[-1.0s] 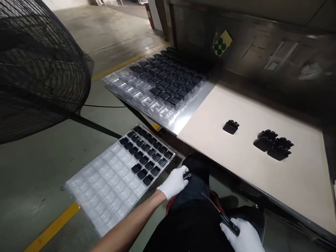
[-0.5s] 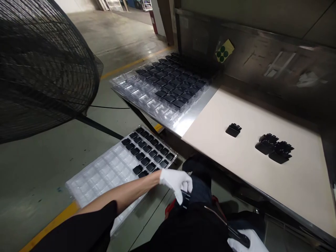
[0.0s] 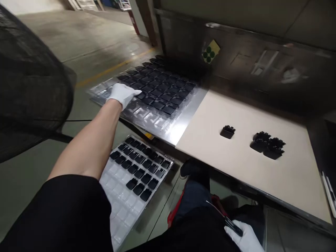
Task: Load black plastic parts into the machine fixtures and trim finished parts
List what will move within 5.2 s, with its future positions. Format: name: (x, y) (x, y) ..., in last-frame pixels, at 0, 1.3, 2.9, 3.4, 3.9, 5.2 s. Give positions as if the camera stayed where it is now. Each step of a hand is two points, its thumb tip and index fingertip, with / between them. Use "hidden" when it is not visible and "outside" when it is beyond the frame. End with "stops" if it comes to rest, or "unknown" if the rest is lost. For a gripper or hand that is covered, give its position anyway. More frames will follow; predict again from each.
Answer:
black air gun with thin nozzle: (233, 227) (249, 251) hidden (304, 230) hidden hidden
black plastic part: (227, 132) (202, 196) hidden hidden hidden hidden
left hand: (145, 87)/(136, 93) (206, 204)/(201, 192) unknown
right hand: (224, 225)/(226, 231) (240, 247)/outside unknown

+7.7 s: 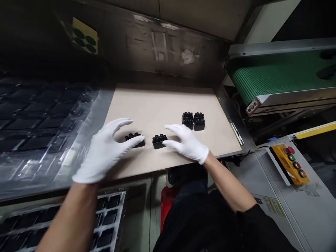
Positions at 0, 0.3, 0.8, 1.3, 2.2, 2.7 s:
black plastic part: (187, 123) (188, 122) (205, 153) outside outside outside
black plastic part: (199, 125) (198, 125) (258, 158) outside outside outside
left hand: (144, 136)/(136, 123) (192, 130)/(191, 123) (214, 152)/(207, 146) outside outside outside
right hand: (165, 142)/(164, 127) (197, 130)/(196, 121) (253, 155)/(248, 148) unknown

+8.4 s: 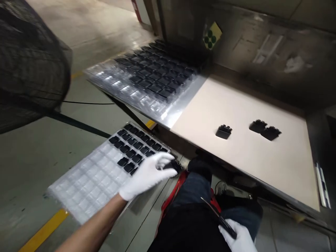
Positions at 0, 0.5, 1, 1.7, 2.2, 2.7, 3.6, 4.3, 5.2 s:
black air gun with thin nozzle: (227, 227) (223, 215) (220, 205) (232, 228) (248, 235) (245, 230) (243, 232) (254, 223) (310, 249)
black plastic part: (224, 132) (224, 132) (224, 132) (217, 166) (205, 176) (209, 181) (202, 180) (111, 160) (116, 159)

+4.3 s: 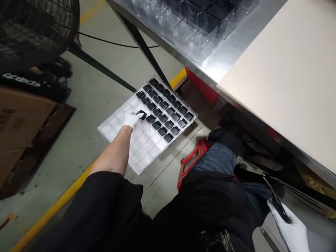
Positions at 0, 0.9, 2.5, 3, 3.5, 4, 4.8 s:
black air gun with thin nozzle: (279, 208) outside hidden outside stops
left hand: (144, 115)/(140, 113) (164, 120)/(167, 118) outside outside outside outside unknown
right hand: (268, 206)/(273, 202) outside outside unknown

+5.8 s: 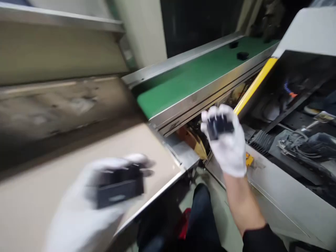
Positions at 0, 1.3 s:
black plastic part: (220, 127) (186, 243)
right hand: (210, 122)/(212, 107) outside/(182, 229)

